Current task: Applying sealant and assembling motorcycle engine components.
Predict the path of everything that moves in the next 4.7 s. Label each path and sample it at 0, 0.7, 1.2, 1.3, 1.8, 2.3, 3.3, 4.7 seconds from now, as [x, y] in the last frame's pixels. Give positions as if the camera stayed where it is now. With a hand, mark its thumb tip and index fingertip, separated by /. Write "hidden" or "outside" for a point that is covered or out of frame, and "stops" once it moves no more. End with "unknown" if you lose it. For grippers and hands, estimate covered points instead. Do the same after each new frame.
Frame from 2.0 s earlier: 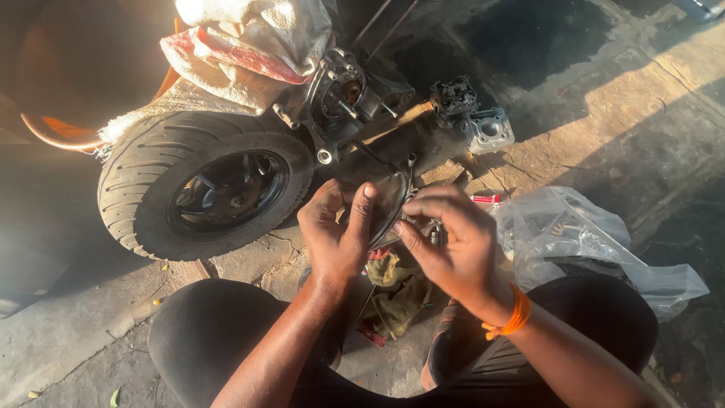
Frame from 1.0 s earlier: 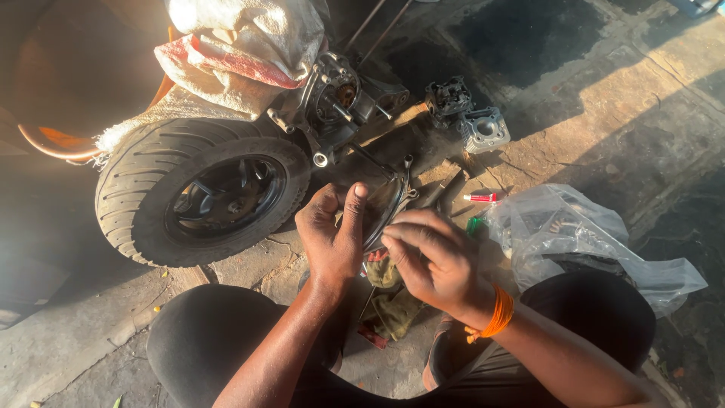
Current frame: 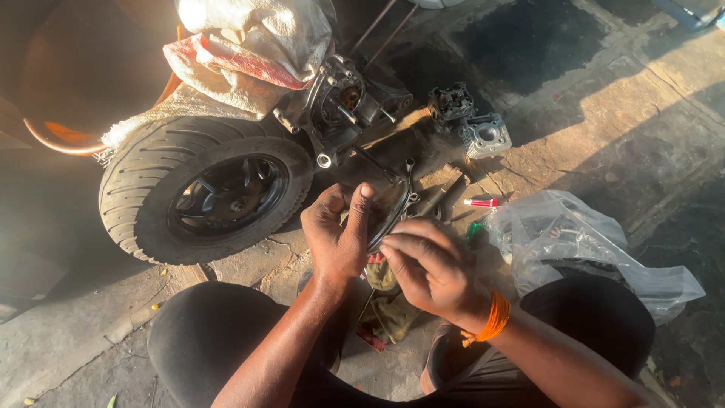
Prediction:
round metal engine cover: [382, 212] [381, 212] [385, 227] [385, 227] [389, 224] [383, 214] [365, 206] [371, 214]
left hand: [369, 188]/[352, 220] [366, 188]/[355, 217] [373, 192]/[375, 222] [374, 194]/[368, 229] [383, 197]/[367, 221] [364, 183]/[361, 211] [332, 180]/[353, 200] [363, 207]/[357, 225]
right hand: [385, 247]/[389, 237] [380, 259]/[380, 248] [426, 217]/[411, 206] [426, 219]/[412, 212] [404, 243]/[404, 218] [422, 189]/[420, 189] [403, 295]/[410, 286] [393, 232]/[390, 230]

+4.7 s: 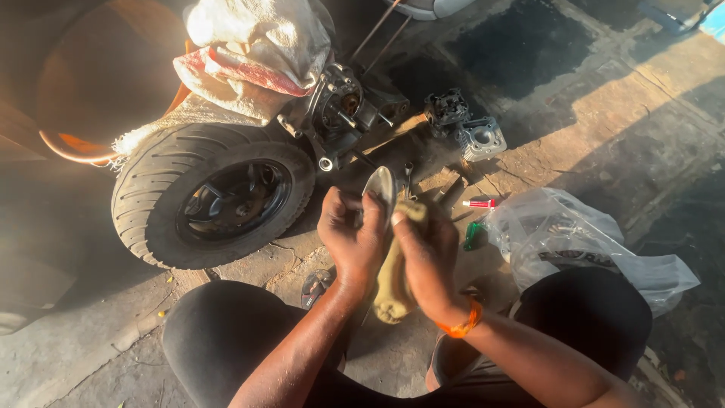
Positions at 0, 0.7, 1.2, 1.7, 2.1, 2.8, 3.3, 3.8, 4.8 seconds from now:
round metal engine cover: [378, 202] [381, 201] [394, 214] [379, 215] [369, 211] [389, 225] [407, 214] [418, 191] [392, 186]
olive-yellow rag: [397, 266] [408, 263] [425, 253] [418, 259] [436, 314] [399, 341] stops
left hand: [371, 195]/[366, 213] [372, 196]/[366, 214] [381, 201]/[375, 220] [353, 185]/[361, 196] [319, 176]/[352, 179] [366, 185]/[378, 191] [382, 194]/[381, 178] [429, 226]/[380, 190] [412, 210]/[374, 173]
right hand: [400, 217]/[397, 216] [398, 217]/[397, 213] [435, 180]/[430, 189] [419, 189]/[417, 196] [391, 311]/[399, 305] [422, 197]/[400, 200] [424, 182]/[414, 186] [458, 173]/[442, 174] [429, 178]/[403, 184]

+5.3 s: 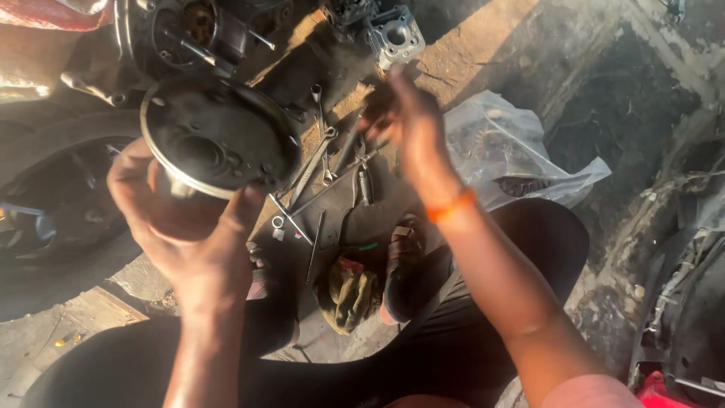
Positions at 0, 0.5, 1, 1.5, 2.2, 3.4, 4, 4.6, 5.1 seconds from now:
round metal engine cover: [221, 138] [254, 225] [301, 236] [301, 253] [294, 272] [299, 265] [302, 253] [304, 253] [298, 261]
red and white sealant tube: [377, 136] [383, 124] [312, 110] [265, 204] [288, 221] [287, 206] [282, 212] [290, 210] [293, 219]
small white tube cap: [368, 141] [372, 134] [337, 97] [296, 152] [322, 181] [310, 173] [323, 154] [319, 173] [315, 193]
left hand: [253, 191]/[153, 149] [184, 190]/[237, 181] [300, 174]/[306, 185] [305, 196]/[271, 183] [319, 220]/[316, 227] [312, 213]/[304, 210] [310, 210]/[287, 188] [312, 213]/[284, 185] [308, 221]/[282, 196]
right hand: [399, 68]/[377, 108] [378, 140]/[379, 118] [333, 98]/[334, 91] [294, 149]/[315, 164] [327, 187]/[301, 174] [314, 202]/[293, 175] [334, 159]/[316, 148] [332, 177]/[318, 157] [325, 195]/[309, 182]

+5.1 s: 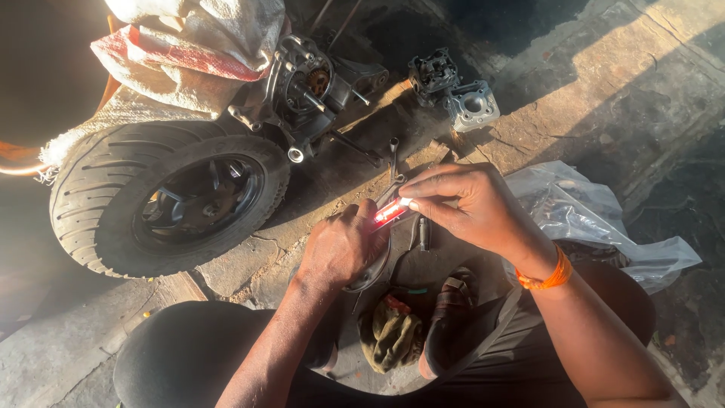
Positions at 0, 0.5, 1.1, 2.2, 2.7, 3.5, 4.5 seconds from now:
round metal engine cover: [370, 263] [371, 264] [388, 251] [395, 273] [367, 243] stops
red and white sealant tube: [389, 213] [389, 219] [383, 239] [372, 202] [417, 158] [398, 187] [406, 190]
small white tube cap: [406, 202] [400, 211] [415, 179] hidden hidden hidden hidden
left hand: [387, 230]/[370, 205] [387, 235]/[371, 213] [396, 240]/[380, 216] [388, 221]/[394, 190] [359, 192]/[370, 201] [363, 194]/[357, 207] [363, 196]/[361, 205]
right hand: [413, 205]/[402, 192] [402, 206]/[410, 208] [427, 172]/[425, 174] [399, 229]/[382, 215] [442, 169]/[441, 159] [405, 185]/[404, 161] [420, 181]/[415, 170]

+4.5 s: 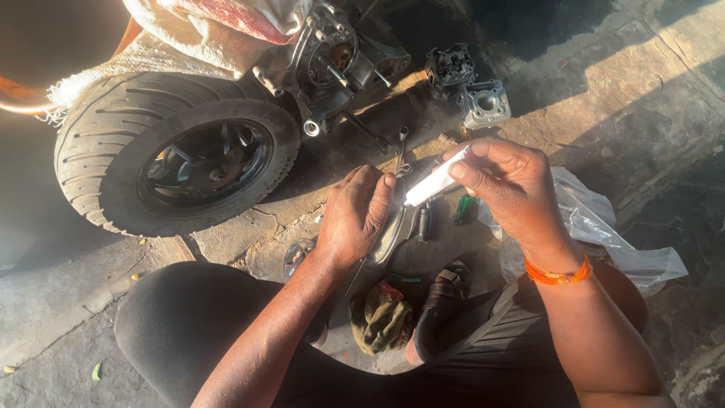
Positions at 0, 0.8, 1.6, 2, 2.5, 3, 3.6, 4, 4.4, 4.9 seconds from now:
round metal engine cover: [391, 229] [395, 222] [404, 226] [398, 227] [393, 216] [385, 204] [377, 186] [375, 178] [372, 173] [367, 171]
red and white sealant tube: [437, 178] [446, 169] [460, 163] [446, 177] [433, 194] [431, 198] [428, 188] [421, 185] [422, 187] [428, 184]
small white tube cap: hidden hidden hidden hidden [485, 186] [480, 195] [478, 191] [476, 200] [477, 204] [483, 204]
left hand: [393, 178]/[385, 189] [393, 186]/[391, 187] [401, 190]/[402, 194] [402, 186]/[393, 191] [395, 169]/[376, 185] [379, 154]/[363, 181] [344, 145]/[351, 172] [336, 145]/[352, 171] [327, 144]/[353, 168] [319, 145]/[350, 164]
right hand: [453, 170]/[449, 159] [460, 164]/[458, 146] [475, 155]/[469, 143] [463, 171]/[462, 153] [445, 187]/[442, 172] [440, 194]/[437, 179] [437, 185]/[436, 173] [431, 183]/[435, 170] [434, 187]/[437, 173] [440, 185]/[446, 169]

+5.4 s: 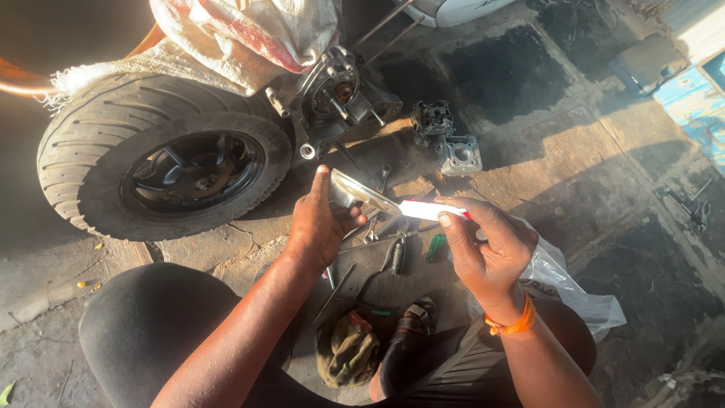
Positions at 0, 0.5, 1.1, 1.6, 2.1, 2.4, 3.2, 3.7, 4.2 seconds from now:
round metal engine cover: [362, 195] [357, 192] [357, 197] [350, 200] [340, 207] [339, 210] [340, 237] [352, 255] [358, 276]
red and white sealant tube: [433, 211] [446, 207] [444, 213] [452, 207] [454, 207] [452, 203] [448, 205] [442, 211] [441, 214]
small white tube cap: [480, 235] [496, 230] [494, 237] [499, 233] [502, 233] [502, 228] hidden hidden hidden
left hand: [322, 168]/[344, 187] [324, 175]/[346, 178] [323, 177]/[355, 183] [332, 184]/[357, 184] [333, 181]/[358, 185] [332, 178]/[358, 186] [341, 177]/[363, 206] [356, 179]/[381, 227] [380, 189]/[386, 230]
right hand: [444, 211]/[452, 198] [460, 207]/[466, 195] [464, 212]/[465, 202] [469, 207]/[473, 196] [472, 205]/[472, 195] [475, 204]/[472, 197] [474, 203]/[470, 190] [471, 203]/[462, 192] [470, 205]/[460, 193]

